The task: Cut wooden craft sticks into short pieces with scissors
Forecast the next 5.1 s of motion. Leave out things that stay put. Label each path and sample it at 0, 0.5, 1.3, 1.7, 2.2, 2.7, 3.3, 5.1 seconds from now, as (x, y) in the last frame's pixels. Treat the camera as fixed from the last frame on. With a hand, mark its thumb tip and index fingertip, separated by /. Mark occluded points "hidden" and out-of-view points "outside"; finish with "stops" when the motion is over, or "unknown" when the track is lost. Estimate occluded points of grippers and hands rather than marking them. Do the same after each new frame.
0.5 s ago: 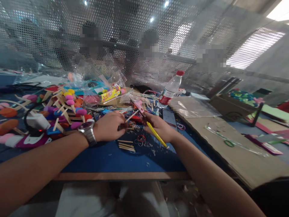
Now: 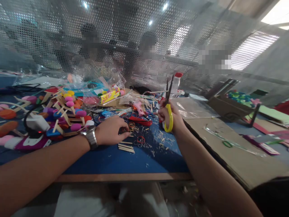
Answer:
scissors with yellow and red handles: (167, 106) (167, 107) (143, 128) (143, 128) (144, 129) (145, 129) (145, 127) (145, 124)
left hand: (130, 134)/(127, 133) (129, 133)/(127, 133) (131, 121)/(132, 125) (130, 121)/(135, 123) (129, 122)/(132, 127) (129, 123)/(134, 127) (132, 122)/(131, 127) (130, 120)/(129, 126)
right hand: (156, 108)/(161, 107) (158, 109)/(163, 108) (142, 132)/(139, 129) (143, 133)/(141, 129) (143, 134)/(138, 129) (144, 134)/(139, 130) (145, 132)/(140, 128) (141, 129)/(133, 122)

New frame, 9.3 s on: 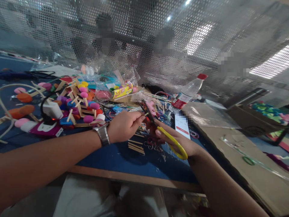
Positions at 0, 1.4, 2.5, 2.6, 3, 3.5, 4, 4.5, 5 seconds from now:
left hand: (145, 117)/(138, 126) (144, 116)/(144, 123) (144, 117)/(147, 123) (144, 117)/(148, 122) (144, 117)/(147, 123) (144, 119)/(152, 121) (146, 120)/(152, 122) (148, 121)/(147, 123) (145, 121)/(151, 124)
right hand: (153, 130)/(146, 118) (153, 131)/(146, 130) (150, 132)/(148, 125) (150, 132)/(149, 126) (150, 133)/(149, 125) (147, 136)/(149, 123) (152, 134)/(149, 124) (155, 135)/(149, 128) (153, 135)/(152, 129)

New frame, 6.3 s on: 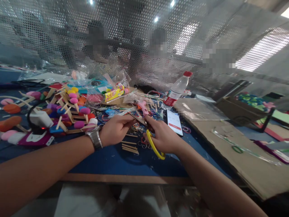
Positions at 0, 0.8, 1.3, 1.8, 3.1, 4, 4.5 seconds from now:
left hand: (135, 122)/(138, 128) (136, 121)/(137, 126) (135, 122)/(138, 128) (137, 123)/(136, 132) (136, 123)/(141, 129) (135, 126)/(141, 128) (136, 128)/(141, 132)
right hand: (145, 134)/(143, 128) (146, 134)/(144, 129) (145, 133)/(141, 128) (148, 137)/(144, 131) (148, 139)/(141, 133) (139, 133)/(140, 131) (145, 137)/(141, 131)

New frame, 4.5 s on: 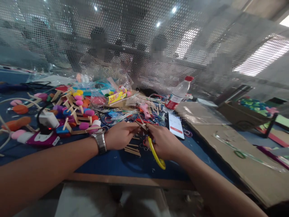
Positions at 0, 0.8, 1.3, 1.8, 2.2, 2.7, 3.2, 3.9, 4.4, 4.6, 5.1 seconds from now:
scissors with yellow and red handles: (149, 134) (145, 127) (143, 126) (146, 127) (149, 121) (149, 120) (146, 127) (147, 128) (148, 123) (151, 119) (149, 119)
short wooden stick piece: (140, 126) (134, 119) (133, 120) (135, 119) (136, 119) (136, 117) (134, 120) (132, 121) (135, 118) (139, 125) (135, 138)
left hand: (138, 130)/(143, 134) (137, 120)/(135, 129) (137, 120)/(134, 129) (136, 122)/(136, 128) (138, 121)/(135, 128) (138, 119)/(136, 128) (139, 121)/(135, 131) (137, 122)/(141, 128) (137, 119)/(134, 129) (139, 126)/(136, 133) (135, 140)/(137, 138)
right hand: (147, 140)/(143, 134) (144, 134)/(138, 119) (143, 131)/(139, 118) (145, 134)/(136, 125) (147, 135)/(140, 126) (143, 130)/(140, 122) (142, 135)/(138, 121) (143, 134)/(139, 117) (145, 128)/(141, 116) (146, 123)/(145, 113) (145, 124)/(145, 113)

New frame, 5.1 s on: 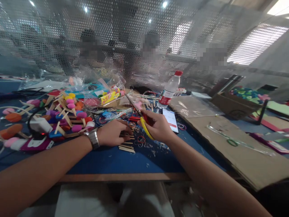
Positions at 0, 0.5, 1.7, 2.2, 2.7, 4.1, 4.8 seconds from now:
scissors with yellow and red handles: (141, 117) (141, 117) (148, 114) (129, 125) (126, 123) (124, 120) (123, 121)
short wooden stick piece: (130, 136) (129, 140) (123, 142) stops
long wooden craft stick: hidden hidden hidden hidden hidden (138, 90) (128, 112)
left hand: (130, 138)/(132, 137) (124, 135)/(130, 137) (122, 125)/(124, 123) (117, 123)/(119, 119) (121, 116)/(120, 116) (120, 115)/(114, 110) (122, 113)/(123, 123)
right hand: (137, 122)/(137, 111) (138, 122)/(137, 112) (142, 113)/(140, 111) (128, 130)/(126, 121) (135, 101)/(133, 102) (134, 87)/(135, 85) (135, 108)/(129, 107)

